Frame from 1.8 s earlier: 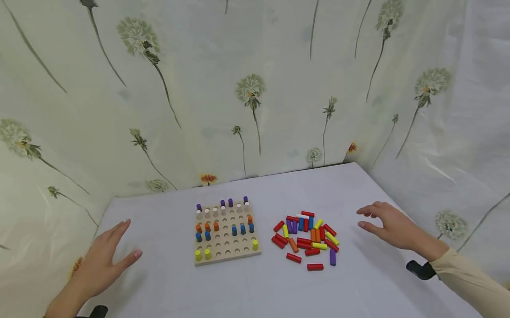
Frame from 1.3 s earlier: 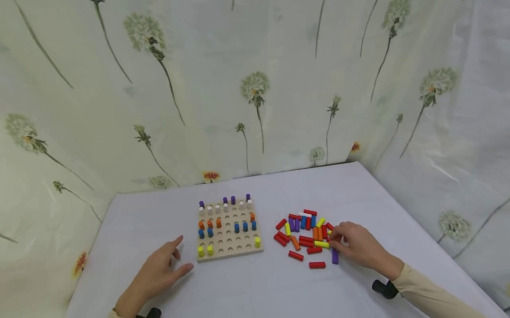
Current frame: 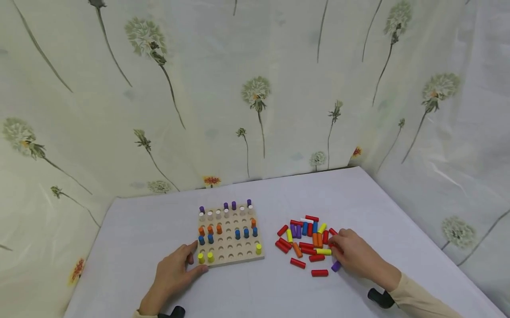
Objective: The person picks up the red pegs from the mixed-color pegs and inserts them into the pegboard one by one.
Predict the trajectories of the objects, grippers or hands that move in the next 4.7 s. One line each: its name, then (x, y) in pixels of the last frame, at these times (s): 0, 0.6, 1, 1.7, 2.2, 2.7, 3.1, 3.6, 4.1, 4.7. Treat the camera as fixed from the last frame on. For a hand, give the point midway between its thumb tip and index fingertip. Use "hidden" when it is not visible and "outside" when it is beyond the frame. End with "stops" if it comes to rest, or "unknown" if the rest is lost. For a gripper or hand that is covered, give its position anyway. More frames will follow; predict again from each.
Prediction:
red peg: hidden (315, 221) (271, 225) (215, 241) (204, 248) stops
right hand: (337, 247) (319, 223) (279, 220) (226, 233) (215, 238) (213, 238) (210, 240) (210, 241) (209, 242) (235, 228)

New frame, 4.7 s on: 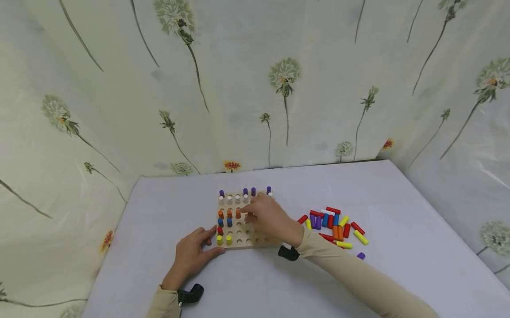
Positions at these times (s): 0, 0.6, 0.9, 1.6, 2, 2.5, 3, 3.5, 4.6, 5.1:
red peg: (302, 219) (303, 218) (303, 217) (304, 218) (302, 216) (301, 215) (298, 215) (283, 209) (239, 218) (232, 226)
right hand: (254, 215) (304, 213) (307, 219) (307, 220) (304, 217) (306, 217) (305, 208) (293, 203) (249, 209) (241, 217)

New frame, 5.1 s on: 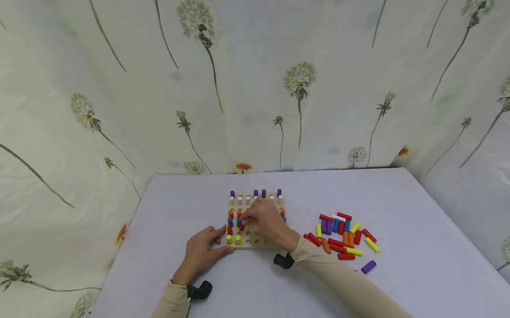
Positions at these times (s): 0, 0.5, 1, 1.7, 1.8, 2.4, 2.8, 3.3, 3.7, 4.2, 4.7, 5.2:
red peg: (308, 239) (308, 239) (308, 239) (308, 239) (308, 239) (308, 239) (308, 239) (308, 239) (310, 242) (305, 236) (303, 233) (301, 221)
right hand: (252, 218) (249, 224) (246, 226) (246, 227) (246, 227) (252, 219) (283, 213) (310, 224) (312, 236) (308, 237) (307, 233) (305, 219)

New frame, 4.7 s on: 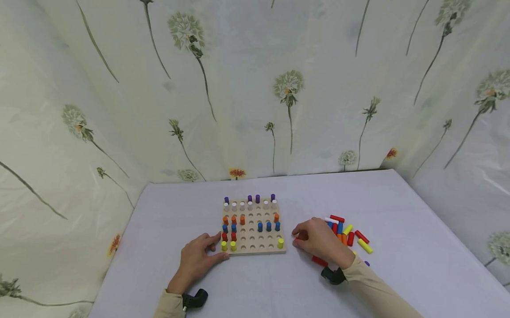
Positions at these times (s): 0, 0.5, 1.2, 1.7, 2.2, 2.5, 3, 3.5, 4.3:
red peg: (297, 236) (295, 225) (272, 215) (254, 222) (245, 233) (244, 236) stops
right hand: (300, 236) (299, 222) (283, 209) (264, 215) (255, 225) (253, 227) (252, 229) (248, 232) (247, 234)

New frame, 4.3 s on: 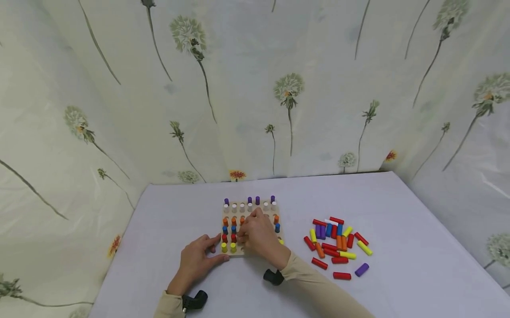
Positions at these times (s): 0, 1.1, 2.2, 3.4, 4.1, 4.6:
red peg: (309, 243) hidden hidden (299, 230) (277, 224) (263, 228)
right hand: (247, 235) (274, 226) (309, 237) (306, 224) (286, 215) (271, 221)

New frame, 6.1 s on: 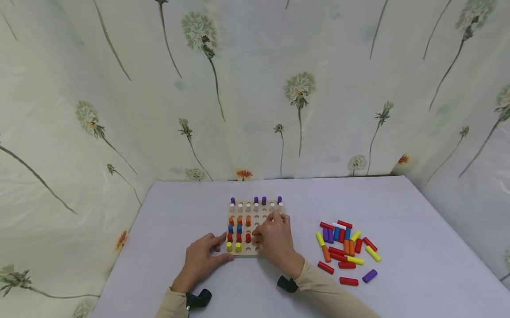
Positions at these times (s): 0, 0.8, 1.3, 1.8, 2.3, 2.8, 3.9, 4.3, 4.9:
red peg: (327, 225) (327, 225) (327, 225) (324, 224) (322, 222) (317, 219) (300, 221) (287, 227) (275, 236)
right hand: (264, 233) (263, 233) (288, 220) (321, 218) (325, 221) (322, 216) (305, 213) (296, 217) (284, 227)

